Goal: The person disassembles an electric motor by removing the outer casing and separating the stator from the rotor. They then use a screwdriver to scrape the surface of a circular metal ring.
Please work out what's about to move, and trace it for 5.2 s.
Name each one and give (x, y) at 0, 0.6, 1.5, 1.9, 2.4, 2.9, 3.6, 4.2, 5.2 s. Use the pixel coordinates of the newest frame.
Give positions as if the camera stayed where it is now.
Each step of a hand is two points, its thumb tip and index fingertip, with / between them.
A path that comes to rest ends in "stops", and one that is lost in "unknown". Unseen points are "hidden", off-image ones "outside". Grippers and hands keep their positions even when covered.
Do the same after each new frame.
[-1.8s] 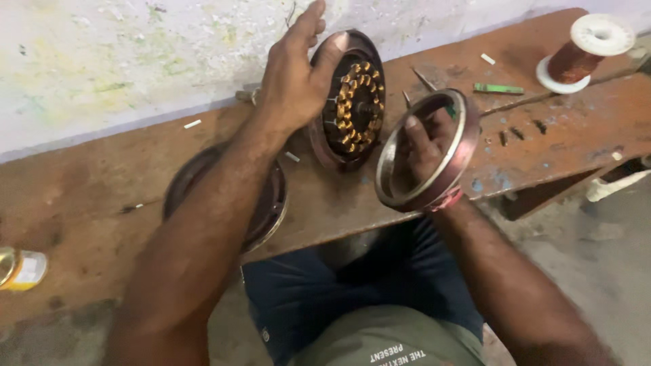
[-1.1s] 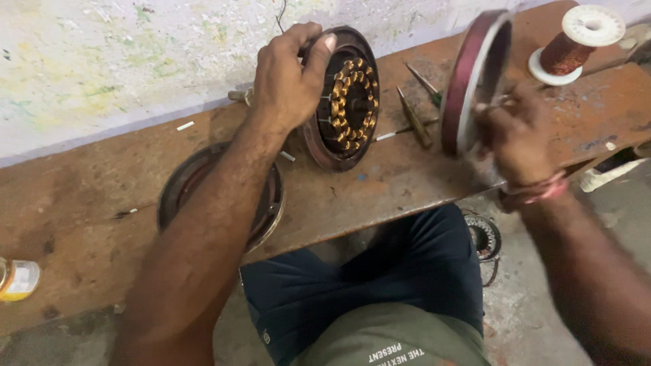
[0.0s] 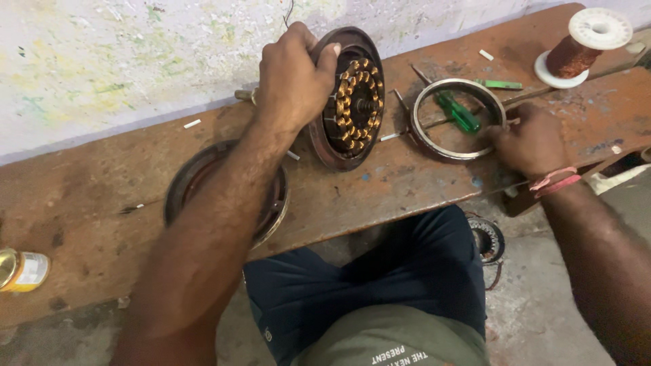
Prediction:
motor housing with copper-wound stator: (348, 100) (340, 104) (260, 88) (191, 78) (126, 116) (118, 121) (121, 112) stops
left hand: (335, 45)/(313, 55) (333, 51)/(302, 68) (230, 33)/(202, 53) (149, 34)/(121, 51) (75, 77)/(59, 105) (61, 90)/(54, 120) (60, 107)/(46, 95) (91, 83)/(74, 61) (426, 93)/(421, 83)
right hand: (491, 129)/(510, 115) (369, 175)/(374, 160) (371, 172)/(376, 161) (371, 171)/(376, 163) (368, 171)/(373, 163) (370, 170)/(375, 161) (425, 146)/(435, 138) (431, 146)/(440, 139) (442, 142)/(447, 140)

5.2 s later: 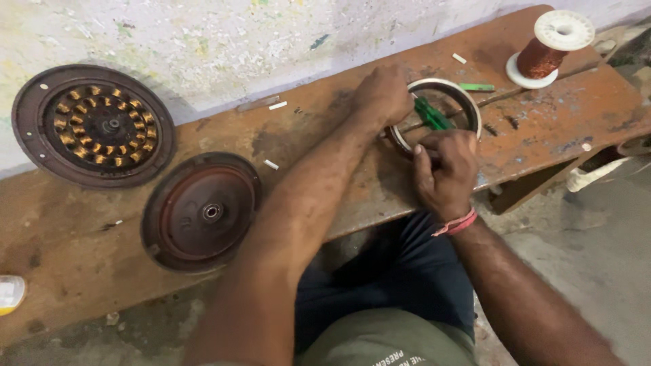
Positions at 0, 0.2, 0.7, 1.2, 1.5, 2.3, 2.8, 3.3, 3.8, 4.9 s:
maroon metal rotor ring: (435, 118) (430, 93) (303, 129) (333, 131) (317, 166) (322, 153) (318, 145) (314, 137) (306, 122) (303, 115)
dark round motor cover: (203, 211) (203, 211) (203, 211) (203, 211) (203, 211) (189, 226) (143, 253) (126, 257) (123, 248) (123, 248)
yellow tester screwdriver: (373, 108) (373, 108) (373, 108) (373, 108) (373, 108) (373, 108) hidden hidden hidden (411, 94)
left hand: (405, 95)/(400, 86) (399, 73)/(382, 60) (308, 100)/(288, 77) (347, 138)/(331, 113) (314, 192)/(280, 155) (231, 279)/(206, 282) (197, 283)/(169, 295) (187, 275)/(160, 290) (286, 146)/(258, 114) (291, 109)/(300, 106)
right hand: (420, 146)/(425, 144) (431, 150)/(436, 139) (423, 147)/(428, 140) (364, 143)/(379, 99) (362, 147)/(358, 121) (367, 142)/(363, 116) (359, 135)/(359, 111) (353, 117)/(350, 94) (337, 100)/(338, 80) (407, 76)/(400, 66)

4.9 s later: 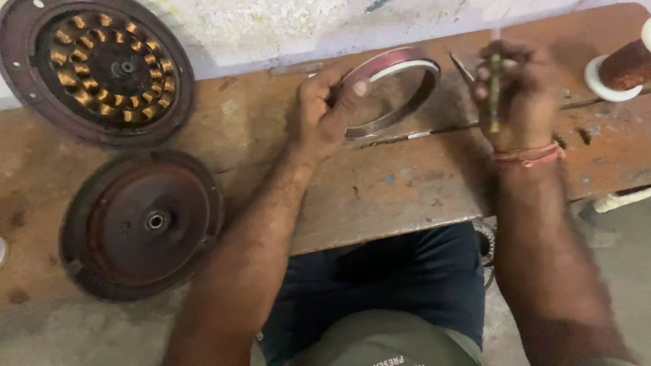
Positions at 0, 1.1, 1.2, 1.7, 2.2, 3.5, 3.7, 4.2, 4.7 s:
maroon metal rotor ring: (387, 94) (384, 91) (383, 90) (395, 92) (395, 92) (397, 97) (395, 96) (401, 93) (394, 98)
yellow tester screwdriver: (494, 89) (453, 133) (436, 137) (429, 137) (430, 140) (429, 140) (424, 148) (428, 146) (428, 140)
left hand: (360, 83)/(363, 81) (373, 87)/(362, 98) (377, 89)/(367, 95) (392, 100)/(373, 106) (390, 102)/(367, 111) (391, 105)/(376, 103) (390, 106)/(375, 104) stops
right hand: (494, 67)/(488, 54) (435, 135)/(437, 122) (421, 136)/(427, 124) (407, 133)/(415, 126) (398, 131)/(409, 126) (393, 134)/(399, 130) (390, 141)/(393, 134) (398, 134)/(403, 128) (394, 134)/(398, 130)

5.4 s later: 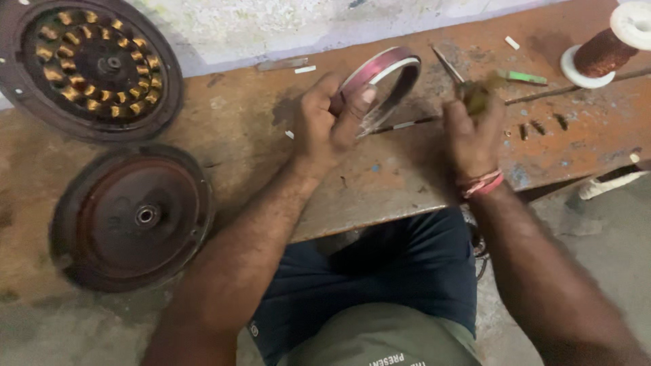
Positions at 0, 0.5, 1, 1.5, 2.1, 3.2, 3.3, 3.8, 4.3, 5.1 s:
yellow tester screwdriver: (476, 99) (457, 132) stops
green-handled screwdriver: (454, 74) (470, 88) (517, 61) (496, 33) (441, 106) (444, 92) (438, 101) (446, 103) (428, 99) (498, 65)
left hand: (369, 93)/(361, 92) (363, 91)/(356, 93) (356, 82)/(346, 96) (357, 83)/(348, 93) (369, 95)/(362, 91) (368, 93)/(360, 93) (367, 94)/(357, 99) (369, 96)/(360, 95) (369, 96)/(358, 101) (365, 93)/(346, 106)
right hand: (443, 103)/(449, 102) (457, 101)/(475, 97) (515, 66)/(529, 54) (471, 49)/(478, 41) (388, 126)/(395, 115) (382, 109)/(393, 106) (380, 111)/(390, 109) (386, 109)/(398, 108) (386, 113)/(396, 110) (438, 89)/(444, 83)

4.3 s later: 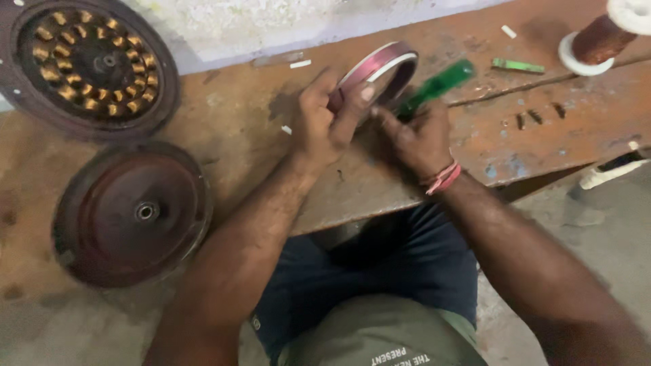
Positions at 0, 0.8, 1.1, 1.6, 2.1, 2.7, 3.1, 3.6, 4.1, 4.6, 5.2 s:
green-handled screwdriver: (427, 91) (500, 55) (476, 72) (481, 90) stops
left hand: (370, 89)/(358, 93) (365, 85)/(346, 99) (367, 86)/(358, 85) (353, 77)/(346, 88) (360, 84)/(355, 85) (348, 68)/(342, 88) (352, 67)/(343, 86) (353, 64)/(342, 87) (351, 65)/(336, 93) (350, 68)/(340, 91) (353, 69)/(335, 97)
right hand: (388, 106)/(398, 103) (441, 80)/(447, 74) (471, 91)/(479, 73) (516, 71)/(528, 57) (426, 127)/(419, 109) (387, 134)/(380, 119) (364, 142)/(357, 132) (361, 135)/(354, 130) (359, 138)/(354, 132) (358, 136)/(354, 130) (381, 141)/(368, 125)

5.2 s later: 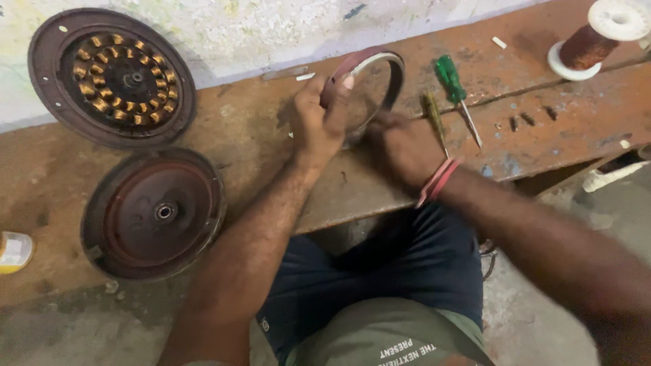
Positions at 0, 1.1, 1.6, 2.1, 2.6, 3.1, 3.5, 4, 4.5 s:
right hand: (376, 142)/(364, 129) (381, 133)/(370, 115) (369, 146)/(362, 127) (365, 147)/(363, 132) (365, 147)/(363, 135) (359, 146)/(353, 139) (346, 145)/(345, 140) (351, 147)/(352, 138) (352, 146)/(351, 138)

